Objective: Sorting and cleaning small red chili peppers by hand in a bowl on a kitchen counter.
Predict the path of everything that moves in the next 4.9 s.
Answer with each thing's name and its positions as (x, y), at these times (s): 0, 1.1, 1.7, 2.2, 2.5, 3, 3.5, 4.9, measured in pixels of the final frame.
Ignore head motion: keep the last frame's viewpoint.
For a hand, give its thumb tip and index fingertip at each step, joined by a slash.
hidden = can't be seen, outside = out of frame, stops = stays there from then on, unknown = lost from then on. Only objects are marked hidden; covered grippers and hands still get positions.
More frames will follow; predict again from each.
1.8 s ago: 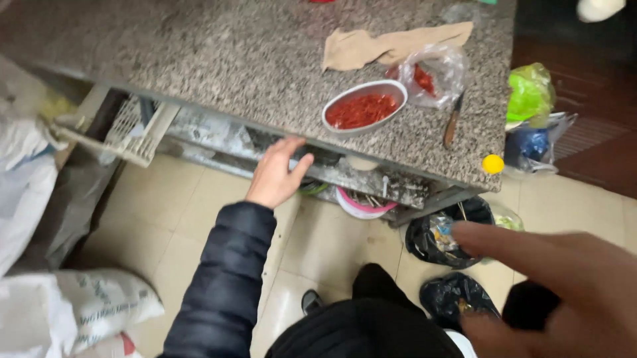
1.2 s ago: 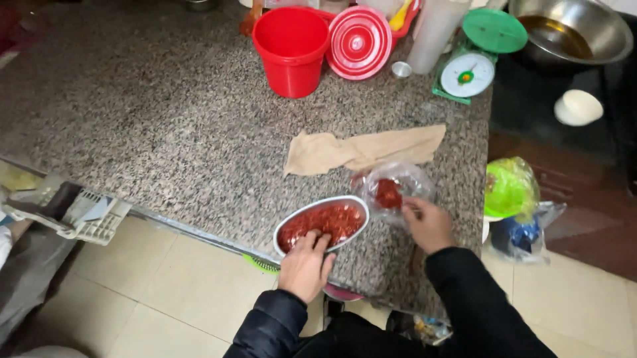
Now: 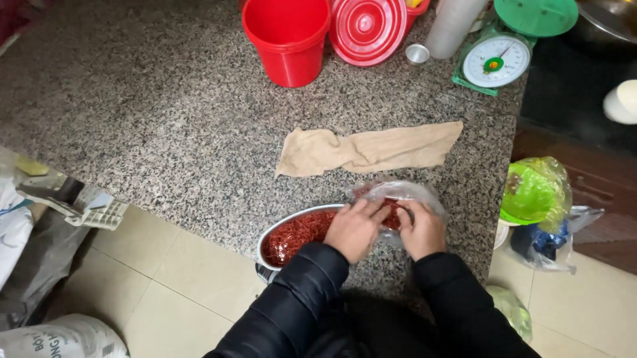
small clump of red chili shreds: hidden (392, 209) (393, 210) (396, 213) (379, 216) (329, 228) (311, 232) (315, 236)
left hand: (379, 229)/(389, 209) (375, 220)/(379, 207) (383, 214)/(387, 197) (392, 221)/(400, 207) (376, 220)/(381, 205) (305, 219)/(310, 213) (289, 229)/(294, 221) (288, 231)/(291, 233)
right hand: (400, 209)/(401, 203) (398, 206)/(398, 207) (400, 211)/(405, 210) (405, 196)/(390, 201) (380, 204)/(371, 199) (331, 219)/(324, 215) (310, 229)/(306, 226) (318, 233)/(313, 235)

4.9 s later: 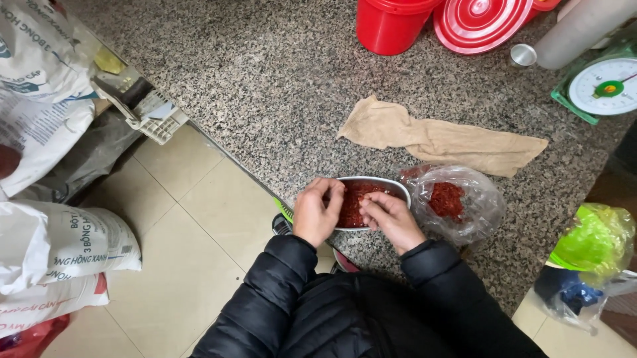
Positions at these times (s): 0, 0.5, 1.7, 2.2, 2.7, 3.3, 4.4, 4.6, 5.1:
left hand: (342, 190)/(343, 192) (358, 204)/(358, 201) (355, 203)/(354, 203) (346, 199)/(346, 200) (352, 204)/(350, 205) (357, 204)/(355, 204) (355, 207)/(352, 209) (350, 204)/(349, 205) (344, 202)/(343, 200)
right hand: (365, 203)/(360, 203) (362, 201)/(358, 203) (363, 205)/(355, 212) (366, 199)/(361, 205) (359, 202)/(356, 203) (364, 201)/(361, 198) (364, 199)/(359, 204) (375, 195)/(367, 200) (365, 202)/(370, 193)

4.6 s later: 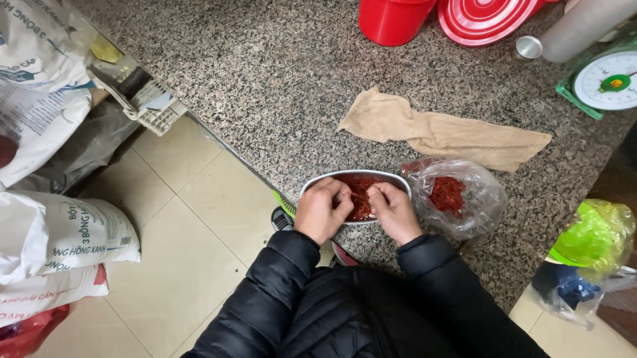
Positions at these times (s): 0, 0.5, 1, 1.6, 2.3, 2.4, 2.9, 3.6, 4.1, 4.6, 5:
left hand: (349, 198)/(349, 199) (344, 196)/(343, 194) (361, 197)/(363, 189) (355, 194)/(357, 191) (349, 190)/(354, 184) (353, 190)/(356, 185) (355, 197)/(356, 195) (351, 191)/(351, 192) (354, 193)/(354, 194) (346, 191)/(348, 192) (345, 190)/(346, 190)
right hand: (375, 189)/(367, 194) (365, 197)/(370, 188) (368, 194)/(367, 172) (369, 193)/(362, 178) (361, 194)/(351, 195) (359, 195)/(350, 195) (362, 192)/(358, 192) (361, 193)/(356, 187) (361, 191)/(355, 193) (372, 191)/(363, 190) (361, 199)/(356, 199)

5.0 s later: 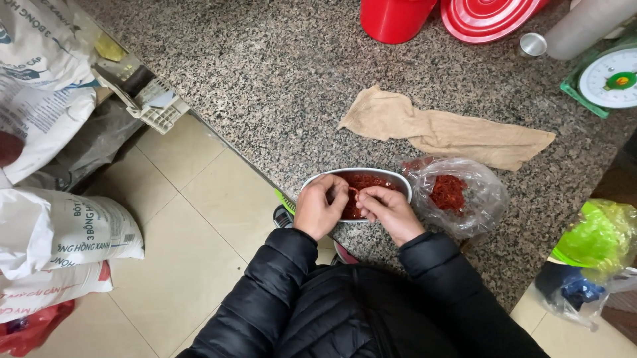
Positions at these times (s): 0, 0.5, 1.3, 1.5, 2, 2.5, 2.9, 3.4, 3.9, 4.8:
small clump of red chili shreds: (356, 196) (357, 199) (361, 199) (369, 199) (369, 199) (369, 204) (367, 207) (359, 200) stops
left hand: (345, 189)/(347, 189) (357, 196)/(356, 193) (344, 195)/(340, 196) (338, 194)/(335, 197) (345, 192)/(347, 183) (360, 204)/(361, 198) (357, 204)/(352, 206) (356, 194)/(354, 195) (358, 198)/(355, 198) (357, 195)/(354, 191)
right hand: (362, 198)/(356, 198) (360, 198)/(358, 196) (368, 201)/(360, 200) (373, 194)/(367, 195) (369, 188)/(364, 198) (374, 186)/(363, 177) (365, 194)/(361, 173) (362, 191)/(356, 191) stops

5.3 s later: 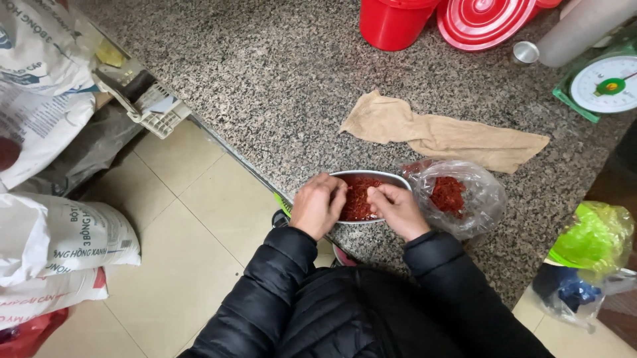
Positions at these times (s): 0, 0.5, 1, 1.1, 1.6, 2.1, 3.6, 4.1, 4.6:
small clump of red chili shreds: (369, 198) (368, 195) (329, 191) (327, 192) (351, 191) (355, 198) (378, 199) hidden hidden
left hand: (345, 191)/(345, 191) (343, 193)/(349, 189) (323, 190)/(324, 189) (321, 189)/(320, 189) (315, 190)/(317, 189) (349, 189)/(347, 191) (357, 195)/(354, 193) (351, 187)/(350, 190) (372, 202)/(371, 196)
right hand: (371, 190)/(367, 201) (372, 188)/(360, 174) (333, 189)/(331, 179) (334, 189)/(332, 183) (357, 185)/(354, 179) (360, 198)/(354, 197) (378, 194)/(375, 198) (413, 185)/(399, 199) (497, 206)/(474, 206)

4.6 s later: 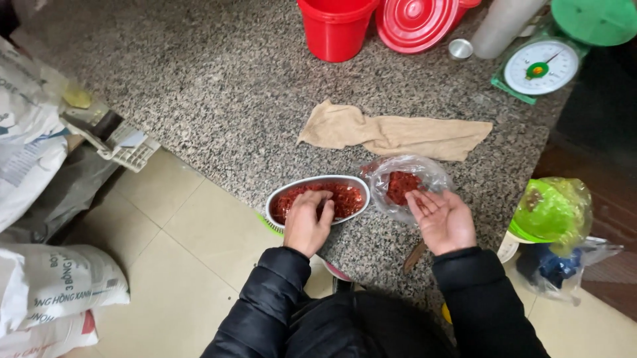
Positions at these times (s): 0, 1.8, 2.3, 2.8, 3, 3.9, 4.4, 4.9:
left hand: (330, 202)/(330, 196) (313, 188)/(315, 191) (311, 193)/(311, 197) (334, 195)/(335, 190) (328, 192)/(324, 201) (321, 192)/(321, 194) (326, 197)/(328, 197) (327, 198)/(328, 197)

